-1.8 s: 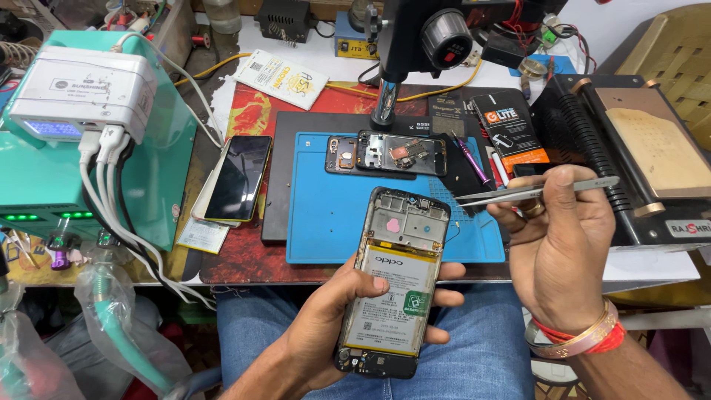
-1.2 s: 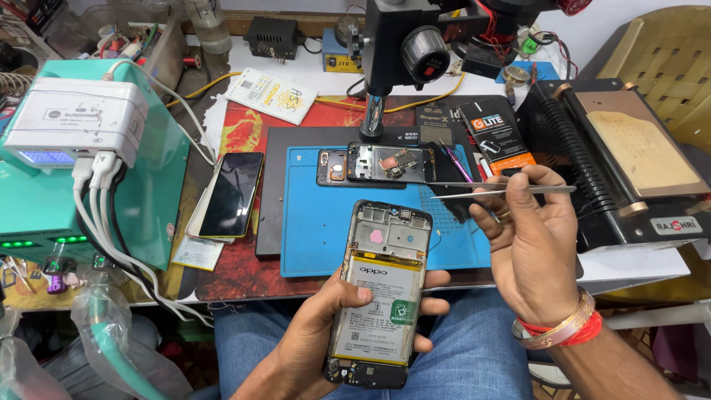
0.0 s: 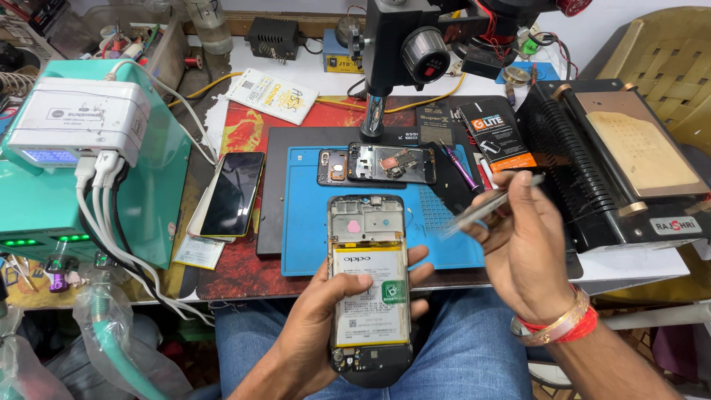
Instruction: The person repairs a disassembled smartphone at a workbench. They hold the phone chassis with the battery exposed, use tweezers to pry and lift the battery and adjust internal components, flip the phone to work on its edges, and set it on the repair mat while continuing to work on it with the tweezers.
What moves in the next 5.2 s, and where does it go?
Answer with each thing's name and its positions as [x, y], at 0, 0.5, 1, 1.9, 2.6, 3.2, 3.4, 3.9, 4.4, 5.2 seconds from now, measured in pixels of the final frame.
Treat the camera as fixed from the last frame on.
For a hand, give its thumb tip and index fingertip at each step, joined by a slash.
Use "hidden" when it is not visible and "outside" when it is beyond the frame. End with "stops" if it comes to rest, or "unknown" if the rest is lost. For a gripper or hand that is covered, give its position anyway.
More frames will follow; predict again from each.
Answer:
Oppo phone chassis with exposed battery: [369, 286] [367, 267] stops
metal tweezers: [491, 206] [462, 286] stops
left hand: [368, 273]/[389, 233] [369, 256]/[375, 235] [369, 257]/[375, 236] [368, 258]/[378, 236] [358, 257]/[378, 232] [361, 257]/[379, 234] [361, 257]/[379, 235] [361, 257]/[380, 234] [361, 257]/[380, 234] [308, 227]/[384, 223]
right hand: [524, 178]/[495, 183] [435, 225]/[419, 265] [431, 227]/[413, 268] [433, 227]/[417, 268] [433, 227]/[416, 269] [431, 227]/[416, 269] [431, 227]/[417, 269] [430, 227]/[416, 269] [431, 227]/[416, 270] [441, 218]/[423, 261]

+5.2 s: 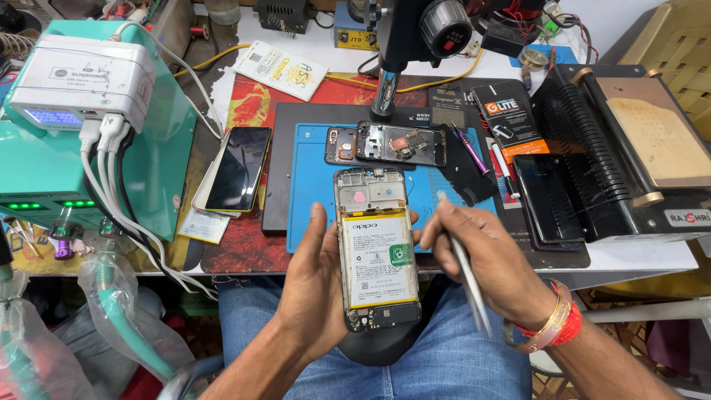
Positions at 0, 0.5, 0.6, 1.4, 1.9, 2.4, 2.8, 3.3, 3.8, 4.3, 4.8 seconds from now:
Oppo phone chassis with exposed battery: [377, 249] [369, 238] [362, 235] [350, 229] [353, 230] [373, 238] [370, 237] [378, 249] [368, 249] [359, 233] [359, 205]
metal tweezers: [464, 267] [423, 231] [421, 232] [411, 242] [446, 225] [463, 200] [457, 203] [469, 206] [478, 203] [438, 197] [415, 200]
left hand: [315, 205]/[391, 204] [293, 207]/[377, 196] [287, 208]/[369, 189] [297, 210]/[356, 181] [340, 220]/[352, 182] [385, 251]/[379, 191] [385, 260]/[364, 184] [391, 260]/[381, 206] [378, 254]/[376, 219] [353, 243]/[341, 204] [354, 217]/[335, 183]
right hand: [449, 202]/[428, 245] [450, 209]/[438, 214] [448, 210]/[436, 216] [441, 224]/[429, 228] [480, 206]/[466, 205] [507, 180]/[483, 185] [500, 182]/[477, 189] [511, 175]/[481, 177] [518, 162]/[480, 165] [440, 194]/[417, 192] [416, 206]/[410, 194]

